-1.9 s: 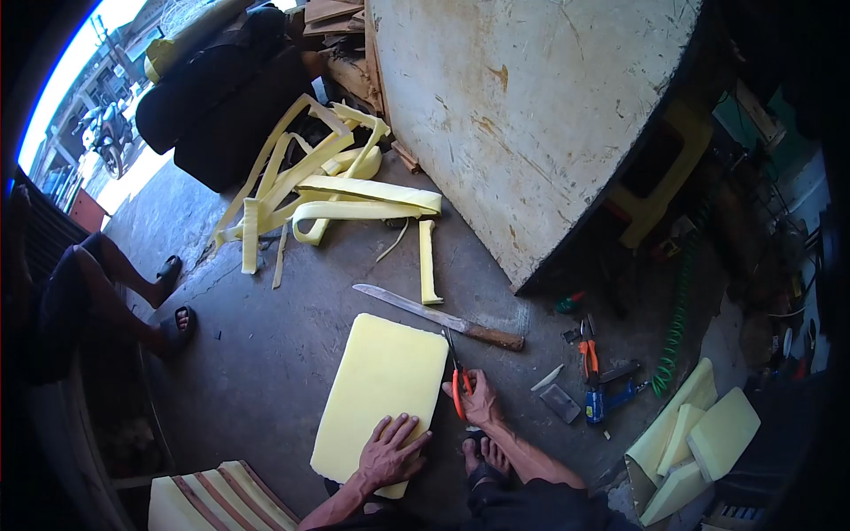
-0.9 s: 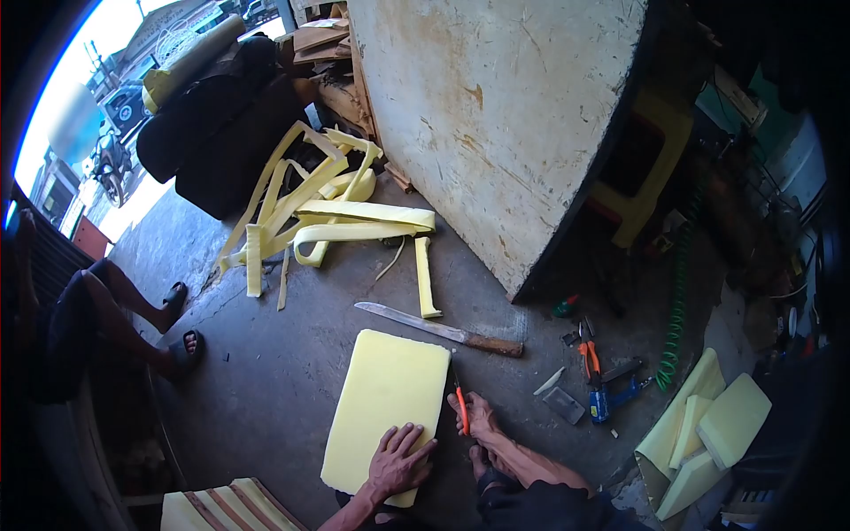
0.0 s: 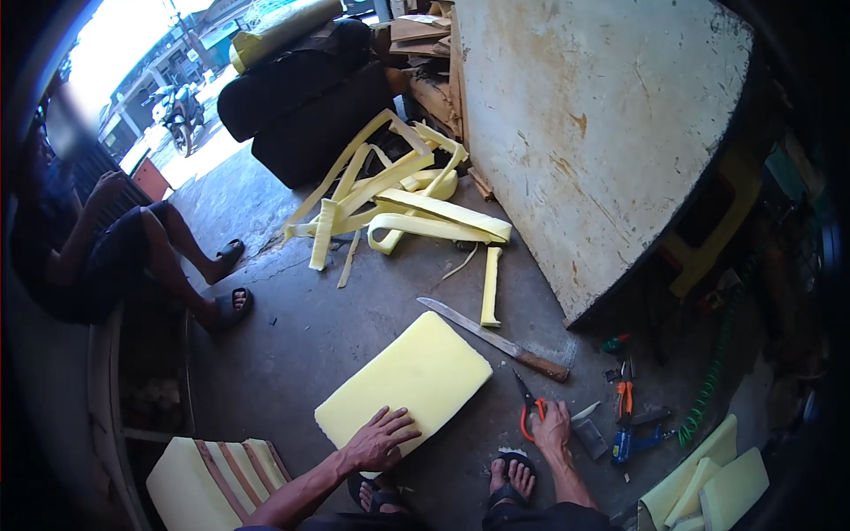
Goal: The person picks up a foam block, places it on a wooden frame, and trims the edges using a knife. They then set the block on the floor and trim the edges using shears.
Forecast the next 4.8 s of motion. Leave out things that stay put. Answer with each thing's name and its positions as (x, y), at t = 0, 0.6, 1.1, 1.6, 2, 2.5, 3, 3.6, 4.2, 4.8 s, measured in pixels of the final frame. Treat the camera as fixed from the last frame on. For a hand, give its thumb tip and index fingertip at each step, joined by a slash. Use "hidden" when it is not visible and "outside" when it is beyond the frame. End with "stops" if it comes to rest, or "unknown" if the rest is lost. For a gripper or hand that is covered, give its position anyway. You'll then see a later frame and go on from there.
trimmed yellow foam-padded seat block: (404, 389) (370, 407) hidden (158, 518) hidden hidden hidden hidden (153, 502) (153, 502)
long wooden-handled knife: (495, 340) (495, 340) (495, 340) (495, 340) (495, 340) (495, 340) (495, 340) (495, 340) (498, 345) (525, 282)
slatted wooden frame with overhanging yellow foam: (691, 523) (691, 523) (691, 523) (691, 523) (691, 523) (691, 523) (642, 492) (455, 348) (393, 353) (414, 341)
left hand: (399, 453)/(418, 439) (349, 438)/(325, 413) unknown
right hand: (535, 413)/(546, 403) (438, 384)/(449, 356) (356, 442)/(338, 417) (420, 422)/(411, 410) (635, 444)/(648, 432) outside unknown

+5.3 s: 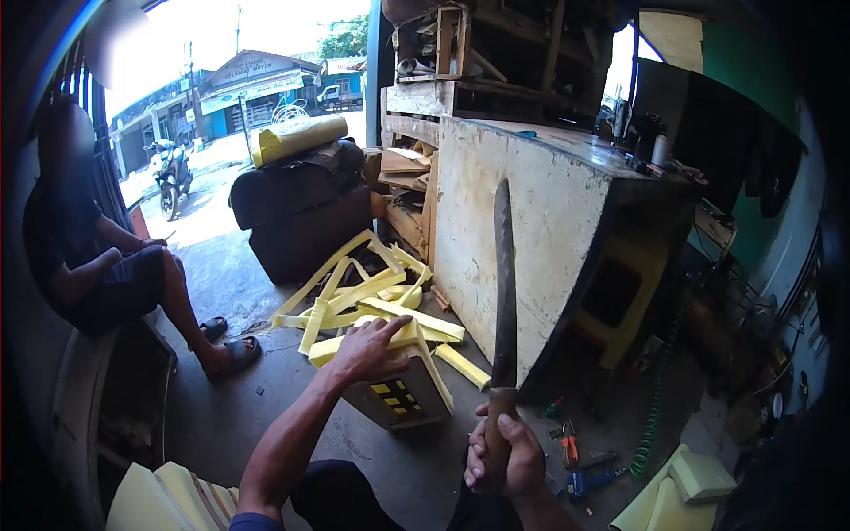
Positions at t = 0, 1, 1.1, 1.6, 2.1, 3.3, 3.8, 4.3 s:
long wooden-handled knife: (505, 339) (435, 393) (433, 387) (434, 385) (435, 385) (433, 374) (430, 368) (421, 374)
slatted wooden frame with overhanging yellow foam: (392, 376) (401, 369) (399, 372) (397, 371) (395, 370) (415, 366) (416, 365) (423, 360)
left hand: (409, 370)/(401, 320) (407, 379)/(392, 326) (407, 378)/(390, 326) (405, 378)/(391, 330) (415, 369)/(406, 327) (411, 359)/(408, 334) (394, 381)/(381, 344) (396, 375)/(386, 339)
right hand: (506, 416)/(480, 414) (447, 437)/(425, 452) (443, 430)/(422, 445) (438, 440)/(422, 454) (429, 452)/(421, 448) (423, 432)/(421, 432) (423, 426)/(420, 432) (415, 433)/(415, 440)

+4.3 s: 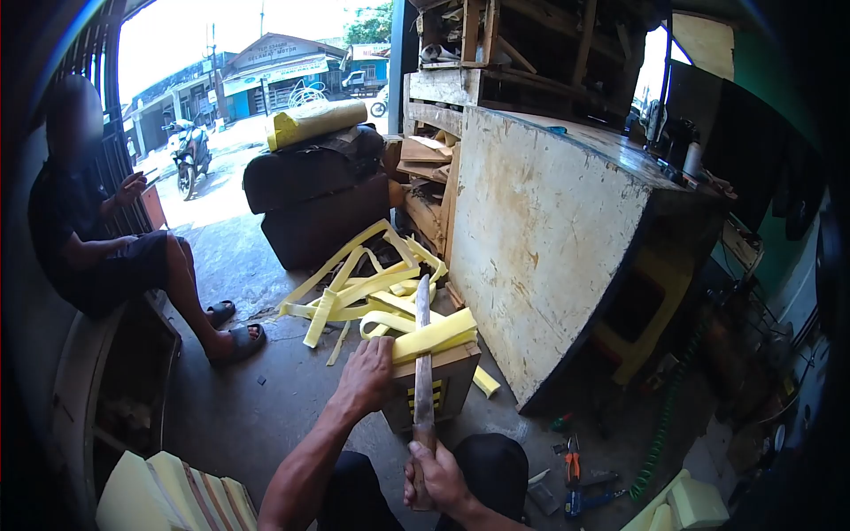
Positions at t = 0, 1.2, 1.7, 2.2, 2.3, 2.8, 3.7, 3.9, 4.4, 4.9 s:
long wooden-handled knife: (424, 389) (412, 407) (408, 414) (424, 404) (433, 394) (448, 390) (482, 364) (462, 395) (452, 398) (442, 404)
slatted wooden frame with overhanging yellow foam: (428, 372) (435, 374) (439, 372) (452, 369) (454, 372) (455, 372) (439, 372) (395, 396) stops
left hand: (397, 385)/(390, 346) (408, 389)/(380, 354) (410, 384)/(385, 349) (423, 387)/(401, 347) (430, 387)/(408, 347) (446, 387)/(425, 348) (436, 390)/(424, 351) (425, 398)/(413, 361) (419, 403)/(404, 367) (417, 401)/(405, 367)
right hand: (411, 452)/(410, 457) (404, 478)/(400, 485) (403, 481)/(402, 472) (424, 480)/(431, 476) (429, 473)/(440, 466) (445, 474)/(464, 458) (465, 434)/(470, 431) (463, 422)/(456, 427) (447, 425)/(444, 432) (431, 430)/(431, 437)

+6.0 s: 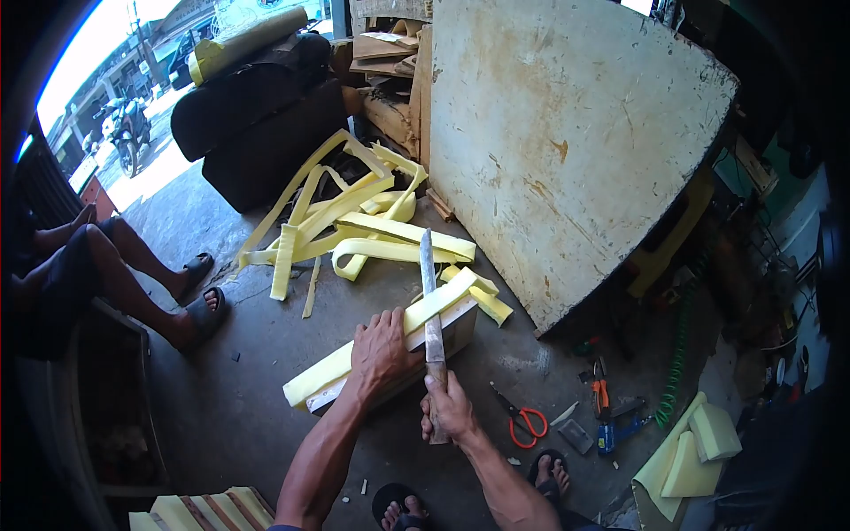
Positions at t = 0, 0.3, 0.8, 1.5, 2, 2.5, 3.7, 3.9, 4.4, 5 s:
long wooden-handled knife: (433, 337) (431, 357) (417, 346) (393, 382) (380, 361) (372, 381) (362, 402) (351, 382) (346, 392) (486, 353)
slatted wooden frame with overhanging yellow foam: (388, 348) (387, 348) (385, 349) (380, 350) (382, 349) (381, 350) (385, 350) (383, 349) (384, 349) (380, 364)
long thin yellow foam strip: hidden hidden hidden hidden hidden hidden hidden hidden (389, 321) (466, 295)
left hand: (425, 353)/(400, 316) (398, 372)/(371, 333) (389, 377)/(362, 343) (387, 375)/(358, 339) (360, 396)/(328, 358) (360, 395)/(329, 360) (340, 406)/(306, 374) (340, 407)/(306, 373) (342, 408)/(307, 374) (341, 414)/(301, 380)
right hand: (428, 384)/(429, 390) (426, 407)/(428, 411) (412, 404)/(415, 407) (390, 432)/(396, 434) (381, 421)/(386, 423) (373, 434)/(380, 436) (365, 452)/(371, 452) (358, 437)/(366, 439) (354, 446)/(362, 447) (458, 393)/(456, 396)

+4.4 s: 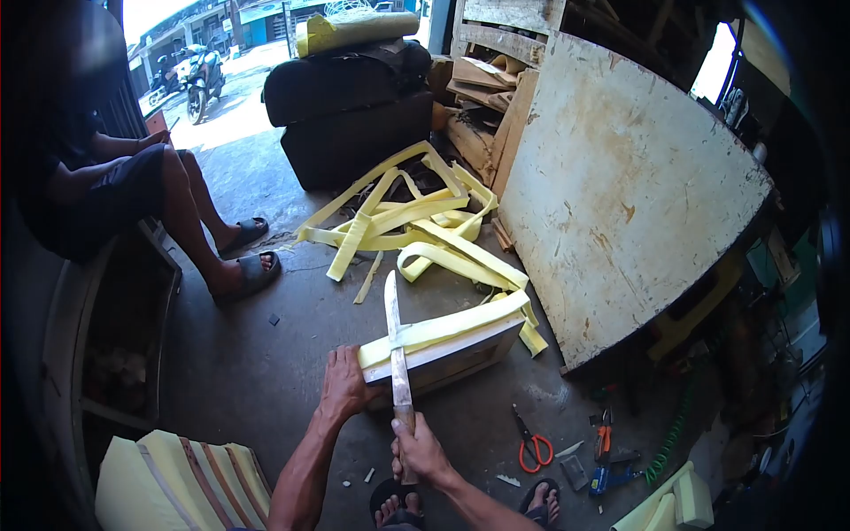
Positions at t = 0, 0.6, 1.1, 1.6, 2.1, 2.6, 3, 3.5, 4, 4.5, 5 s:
long wooden-handled knife: (400, 376) (538, 365) (474, 365) (421, 359) (406, 363) (391, 358) (413, 327) (429, 306) (450, 329) (431, 309) (412, 307)
slatted wooden frame with overhanging yellow foam: (440, 346) (431, 360) (382, 307) (377, 297) (370, 293) (366, 289) (380, 290) (400, 286) (417, 284) stops
long thin yellow foam strip: (452, 323) (531, 313) (536, 382) (499, 460) stops
left hand: (383, 392)/(360, 352) (382, 397)/(348, 357) (394, 330)/(393, 251) (387, 317)/(363, 237) (378, 312)/(352, 238) (371, 305)/(345, 232) (361, 319)/(345, 242) (395, 305)/(380, 235) (393, 313)/(378, 265) (390, 308)/(380, 266) (395, 312)/(372, 257)
right hand: (395, 427)/(398, 430) (506, 395)/(501, 399) (473, 427)/(448, 424) (428, 421)/(396, 425) (398, 426)/(386, 426) (380, 429)/(388, 431) (403, 407)/(410, 412) (410, 381)/(417, 385) (435, 392)/(434, 396) (419, 372)/(418, 377) (402, 382)/(404, 382)

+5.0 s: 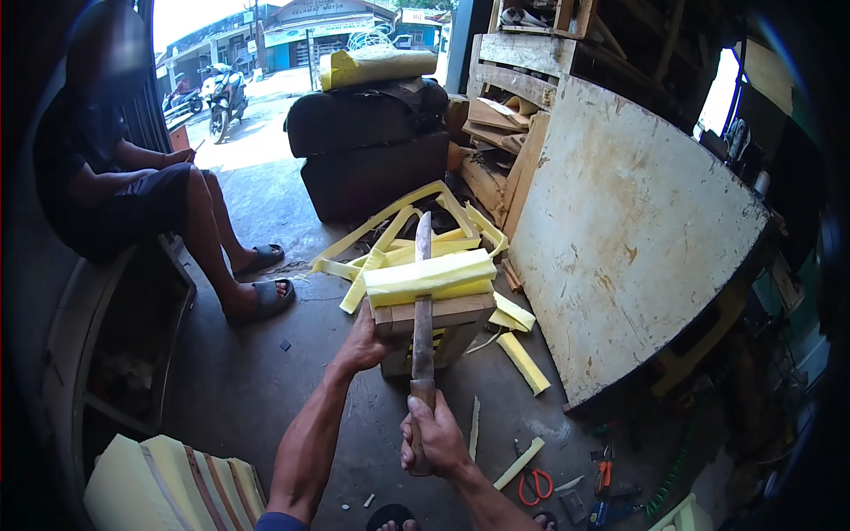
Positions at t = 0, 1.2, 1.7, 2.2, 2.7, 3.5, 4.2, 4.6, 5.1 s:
long wooden-handled knife: (422, 342) (395, 367) (394, 366) (393, 370) (392, 367) (383, 346) (444, 272) (466, 272) (499, 301)
slatted wooden frame with overhanging yellow foam: (430, 316) (430, 317) (432, 318) (432, 318) (440, 322) (445, 323) (435, 337) (427, 362) (446, 377)
short thick yellow foam strip: (429, 275) (429, 275) (429, 275) (429, 275) (429, 275) (429, 275) (310, 303) (282, 375) hidden
left hand: (405, 346)/(386, 293) (406, 347)/(378, 298) (409, 349)/(381, 298) (411, 347)/(381, 294) (412, 348)/(381, 298) (415, 354)/(380, 308) (419, 376)/(391, 313) (328, 372)/(341, 379) (432, 417)/(436, 351)
right hand: (409, 411)/(410, 412) (388, 438)/(398, 438) (392, 447)/(401, 445) (390, 447)/(397, 440) (386, 456)/(407, 439) (383, 433)/(409, 401) (428, 359)/(457, 331) (443, 358)/(470, 332) (456, 392)/(467, 380)

